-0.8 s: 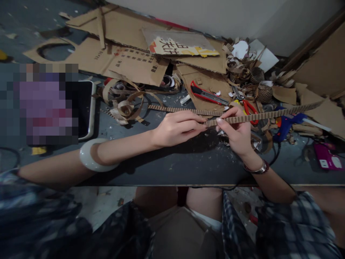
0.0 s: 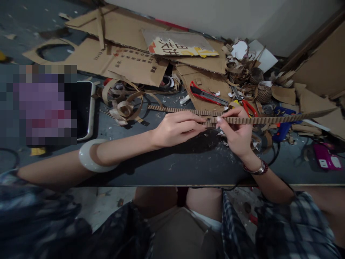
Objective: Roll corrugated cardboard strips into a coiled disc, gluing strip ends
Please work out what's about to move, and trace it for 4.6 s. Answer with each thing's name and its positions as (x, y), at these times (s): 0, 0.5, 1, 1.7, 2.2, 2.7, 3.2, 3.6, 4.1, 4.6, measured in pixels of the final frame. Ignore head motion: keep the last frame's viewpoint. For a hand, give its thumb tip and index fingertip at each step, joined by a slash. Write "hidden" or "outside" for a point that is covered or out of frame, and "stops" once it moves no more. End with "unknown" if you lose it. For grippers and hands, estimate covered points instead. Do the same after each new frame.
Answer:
corrugated cardboard strip: (270, 120) (258, 120) (257, 118) (257, 117) (254, 118) (256, 119) (256, 122) (255, 123) (256, 124) (257, 125)
right hand: (219, 117)/(225, 117) (221, 120)/(228, 122) (219, 119)/(226, 120) (215, 121)/(222, 122) (217, 121)/(219, 119) (214, 125)/(219, 124) stops

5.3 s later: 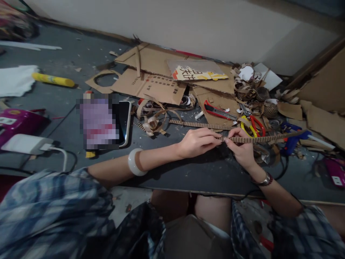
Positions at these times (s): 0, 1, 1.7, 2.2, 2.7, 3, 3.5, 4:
coiled corrugated cardboard disc: (222, 140) (222, 142) (221, 140) (216, 136) (215, 138) (215, 137) (218, 141) (218, 140)
corrugated cardboard strip: (264, 139) (264, 140) (258, 140) (250, 131) (252, 135) (258, 135) (253, 137) (261, 137)
right hand: (225, 138)/(229, 138) (226, 139)/(231, 140) (229, 139)/(232, 137) (230, 135)/(230, 131) (225, 137)/(230, 137) (224, 137)/(229, 138) (226, 138)/(229, 141) (224, 138)/(229, 143)

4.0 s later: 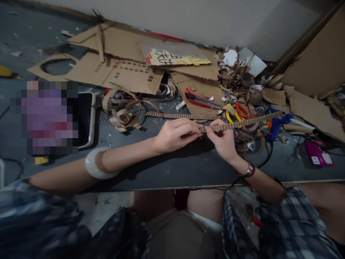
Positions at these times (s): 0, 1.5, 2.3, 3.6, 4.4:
coiled corrugated cardboard disc: (199, 131) (196, 131) (197, 127) (200, 123) (206, 124)
corrugated cardboard strip: (244, 123) (230, 123) (237, 118) (260, 126) (257, 121)
left hand: (200, 134)/(200, 134) (201, 135)/(201, 125) (198, 130)/(201, 122) (204, 137)/(206, 132) (200, 144)/(202, 128)
right hand: (206, 128)/(212, 134) (208, 126)/(212, 134) (214, 122)/(217, 125) (206, 140)/(216, 132) (211, 147)/(214, 108)

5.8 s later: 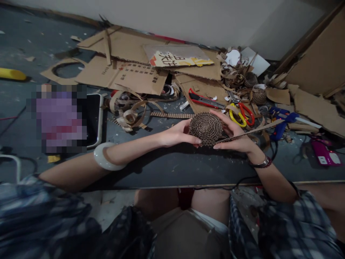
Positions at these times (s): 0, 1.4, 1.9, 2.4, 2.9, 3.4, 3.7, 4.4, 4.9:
corrugated cardboard strip: (252, 132) (242, 125) (244, 142) (244, 135) (237, 140) (234, 142) (232, 141) (228, 142) (226, 143)
right hand: (214, 150)/(211, 112) (215, 154)/(212, 114) (206, 148)/(219, 111) (213, 154)/(212, 113) (207, 150)/(216, 111) (212, 154)/(212, 111) (211, 152)/(213, 112) (208, 151)/(216, 110) (215, 154)/(216, 107)

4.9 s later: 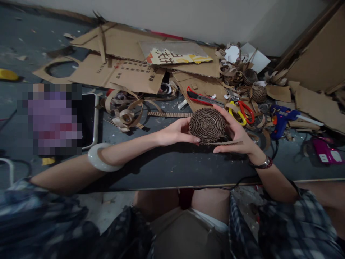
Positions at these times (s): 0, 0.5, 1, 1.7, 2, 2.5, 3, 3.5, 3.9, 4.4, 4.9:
coiled corrugated cardboard disc: (208, 126) (206, 124) (206, 128) (205, 128) (208, 125) (205, 128) (208, 124) (208, 125) (212, 119) (209, 121) (207, 124)
left hand: (201, 143)/(203, 129) (204, 142)/(205, 126) (202, 145)/(204, 131) (202, 146)/(206, 128) (203, 145)/(206, 124) (202, 147)/(207, 125) (202, 140)/(203, 124) (203, 133)/(202, 131) (193, 110)/(192, 105) unknown
right hand: (214, 154)/(215, 105) (210, 148)/(214, 107) (212, 151)/(213, 108) (212, 152)/(212, 108) (209, 148)/(217, 111) (211, 149)/(212, 107) (210, 147)/(214, 107) (209, 147)/(214, 108) (211, 141)/(222, 102) (209, 141)/(218, 104) (208, 144)/(215, 108)

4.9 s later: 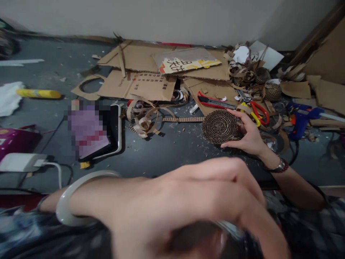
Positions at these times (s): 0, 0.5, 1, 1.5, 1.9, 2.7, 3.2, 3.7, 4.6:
coiled corrugated cardboard disc: (220, 127) (218, 138) (218, 138) (218, 140) (220, 139) (218, 135) (215, 130) stops
corrugated cardboard strip: (191, 119) (191, 119) (200, 118) (206, 118) (226, 123) (217, 120) (224, 126) (229, 122) (236, 98)
left hand: (212, 193)/(243, 186) (220, 160)/(231, 155) (214, 147)/(220, 144) (214, 147)/(220, 143) (214, 147)/(220, 143) (213, 141)/(215, 140) (212, 136)/(213, 136) stops
right hand: (222, 147)/(227, 112) (220, 153)/(220, 133) (232, 119)/(226, 120) (231, 115)/(225, 112) (237, 116)/(228, 113) (225, 123)/(217, 117) (237, 128)/(221, 123) (239, 127)/(225, 128) (294, 122)/(307, 130)

